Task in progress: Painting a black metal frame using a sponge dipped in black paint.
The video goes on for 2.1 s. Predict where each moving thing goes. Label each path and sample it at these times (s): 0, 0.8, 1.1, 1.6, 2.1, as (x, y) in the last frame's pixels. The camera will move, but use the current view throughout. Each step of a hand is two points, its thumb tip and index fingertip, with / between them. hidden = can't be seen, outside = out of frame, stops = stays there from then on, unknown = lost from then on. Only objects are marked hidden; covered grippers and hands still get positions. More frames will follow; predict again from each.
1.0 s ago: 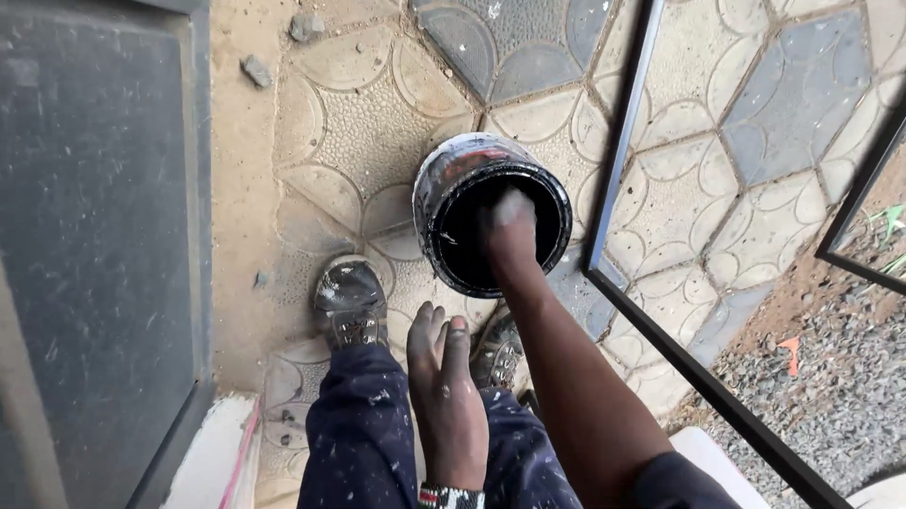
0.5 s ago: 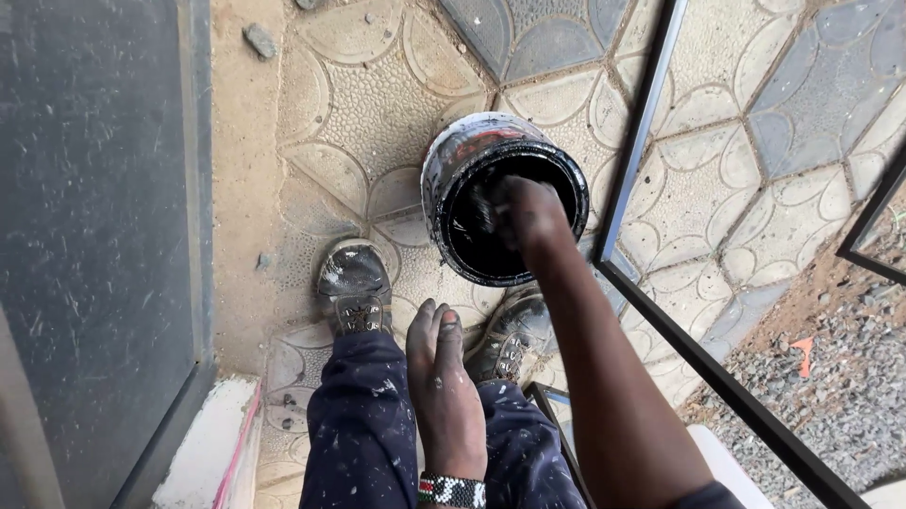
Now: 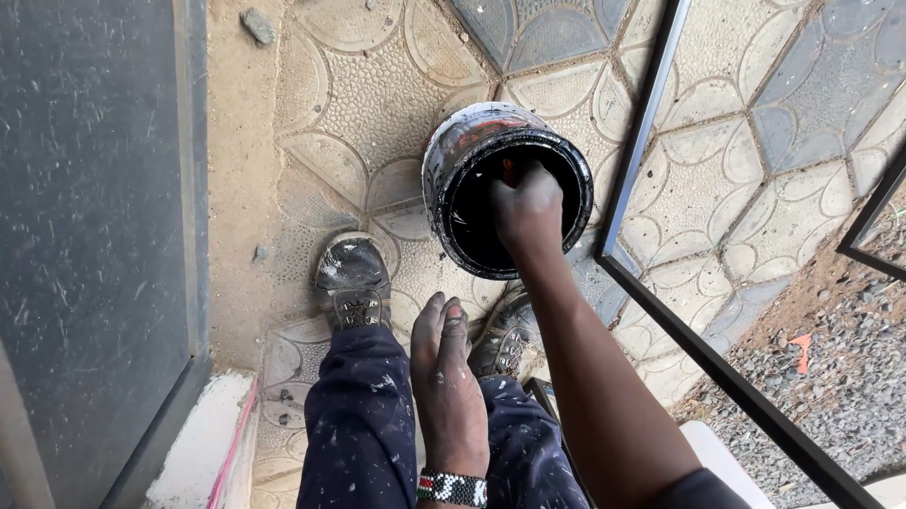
sponge soaked in black paint: (507, 175) (485, 203) (473, 213) (501, 166) (487, 199)
left hand: (449, 315)/(441, 296) (435, 317)/(435, 297) stops
right hand: (500, 183)/(509, 185) (501, 179)/(491, 190) (481, 195)/(478, 200) (496, 180)/(518, 181) (499, 180)/(496, 193)

